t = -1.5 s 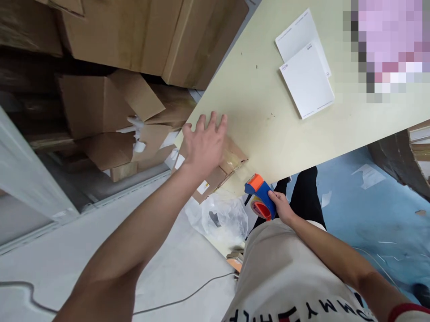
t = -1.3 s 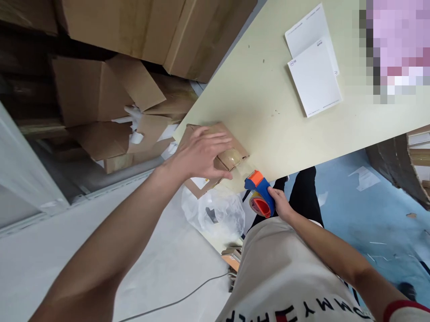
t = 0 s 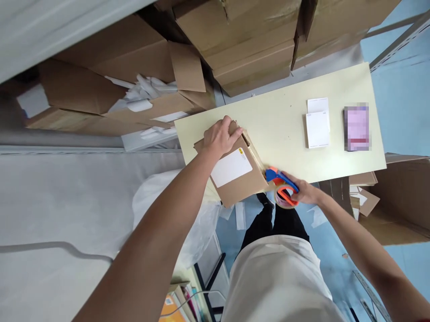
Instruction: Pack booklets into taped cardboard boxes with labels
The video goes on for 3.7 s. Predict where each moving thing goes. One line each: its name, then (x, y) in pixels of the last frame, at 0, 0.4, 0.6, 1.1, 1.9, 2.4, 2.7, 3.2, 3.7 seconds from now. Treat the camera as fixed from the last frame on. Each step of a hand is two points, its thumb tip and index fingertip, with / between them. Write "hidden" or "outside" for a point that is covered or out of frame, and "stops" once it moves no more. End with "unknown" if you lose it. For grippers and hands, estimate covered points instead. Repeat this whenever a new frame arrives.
small flat cardboard box: (232, 167) (231, 167) (220, 151) (215, 152) (222, 152) (222, 150) (221, 149) (212, 143) (213, 142)
blue and orange tape dispenser: (282, 187) (277, 191) (269, 147) (272, 158) (258, 135) (272, 174) (259, 197) (264, 133) (258, 173)
left hand: (240, 129)/(233, 124) (219, 127)/(210, 124) (211, 130)/(200, 118) (243, 129)/(227, 128) (236, 136)/(220, 107) (239, 133)/(224, 106) (237, 129)/(221, 105) (240, 142)/(221, 116) (242, 138)/(223, 114)
right hand: (293, 196)/(282, 171) (281, 199)/(278, 173) (276, 155)/(268, 135) (279, 169)/(273, 146) (263, 141)/(253, 124) (278, 185)/(272, 159) (262, 209)/(266, 182) (266, 139)/(259, 126) (262, 186)/(255, 167)

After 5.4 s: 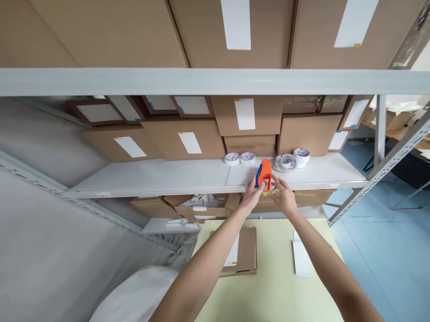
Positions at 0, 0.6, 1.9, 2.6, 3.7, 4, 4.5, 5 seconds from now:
small flat cardboard box: (235, 250) (235, 250) (241, 276) (242, 267) stops
left hand: (263, 183)/(258, 177) (259, 185)/(251, 176) (224, 280)/(225, 256) (238, 300)/(240, 262) (300, 279)/(293, 274) (297, 257)/(291, 257) (307, 255)/(302, 262) (307, 254)/(302, 261)
right hand: (268, 195)/(268, 184) (269, 185)/(274, 170) (251, 292)/(264, 262) (247, 299)/(253, 261) (311, 280)/(303, 279) (312, 277)/(306, 280) (312, 260)/(317, 250) (309, 247)/(310, 248)

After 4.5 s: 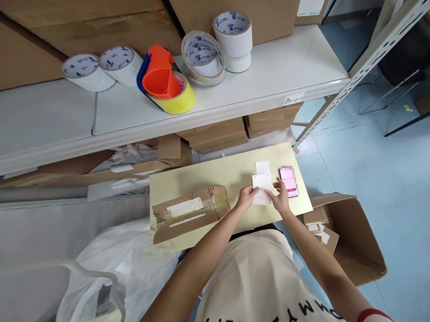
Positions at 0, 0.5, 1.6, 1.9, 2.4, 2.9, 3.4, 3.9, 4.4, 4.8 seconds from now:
white shipping label: (262, 186) (260, 190) (240, 202) (238, 203) (234, 197) (216, 198) (198, 221) (121, 257) (105, 282) (109, 281)
left hand: (261, 187)/(258, 192) (258, 190)/(255, 194) (250, 199)/(253, 203) (250, 196)/(249, 204) (247, 187)/(247, 192) (217, 180)/(217, 182) (169, 253)/(186, 230) (110, 303)/(133, 282) outside/(108, 296) outside/(115, 293)
right hand: (266, 190)/(273, 179) (263, 181)/(264, 181) (247, 202)/(246, 204) (248, 203)/(249, 204) (252, 204)/(250, 193) (270, 193)/(267, 183) (201, 224)/(214, 204) (138, 288)/(111, 289) (111, 307)/(97, 303) (118, 296)/(107, 295)

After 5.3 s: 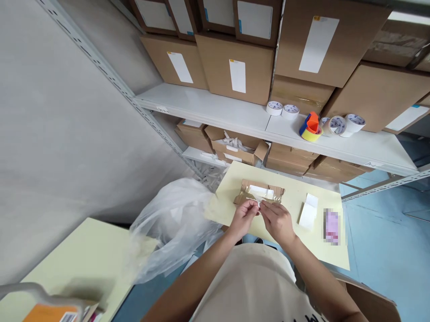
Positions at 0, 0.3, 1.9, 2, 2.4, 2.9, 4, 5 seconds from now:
white shipping label: (259, 199) (260, 197) (263, 181) (259, 181) (246, 183) (252, 194) (259, 196) (260, 196)
left hand: (260, 205)/(259, 209) (269, 214)/(267, 220) (223, 145)/(226, 144) unknown
right hand: (262, 210)/(254, 207) (266, 216)/(264, 216) (268, 197)/(269, 200) (265, 195)/(266, 199) (246, 187)/(248, 195) (263, 202)/(265, 201) (266, 199)/(266, 198) (259, 211)/(267, 196)

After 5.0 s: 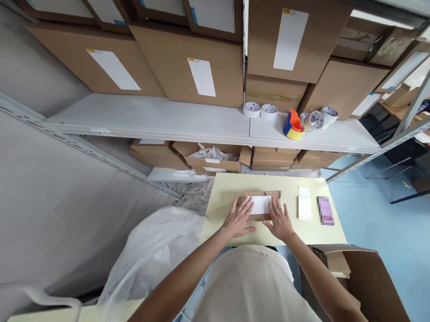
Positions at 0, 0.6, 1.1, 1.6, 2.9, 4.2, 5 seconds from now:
small flat cardboard box: (258, 205) (258, 206) (257, 207) (295, 229) (417, 317) hidden hidden
white shipping label: (259, 205) (259, 205) (258, 206) (295, 228) (415, 316) hidden hidden
left hand: (256, 227)/(255, 203) (249, 215)/(250, 200) (245, 211)/(241, 206) (278, 220)/(273, 210) (402, 294)/(390, 277) (238, 284)/(235, 274) outside
right hand: (262, 221)/(266, 202) (271, 217)/(275, 204) (276, 209)/(280, 205) (322, 243)/(318, 236) unknown

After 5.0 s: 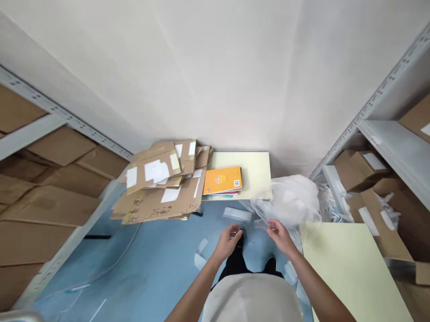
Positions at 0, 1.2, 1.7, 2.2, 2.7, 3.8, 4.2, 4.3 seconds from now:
orange booklet: (222, 180) (218, 180) (228, 179) (232, 181) (246, 182) (361, 313) (398, 320) (402, 312)
left hand: (243, 229)/(241, 226) (210, 191)/(208, 191) (221, 191)/(220, 191) unknown
right hand: (266, 229)/(266, 222) (232, 188)/(236, 184) (243, 185)/(246, 186) (242, 184)/(245, 184) (253, 195)/(261, 194) outside outside outside

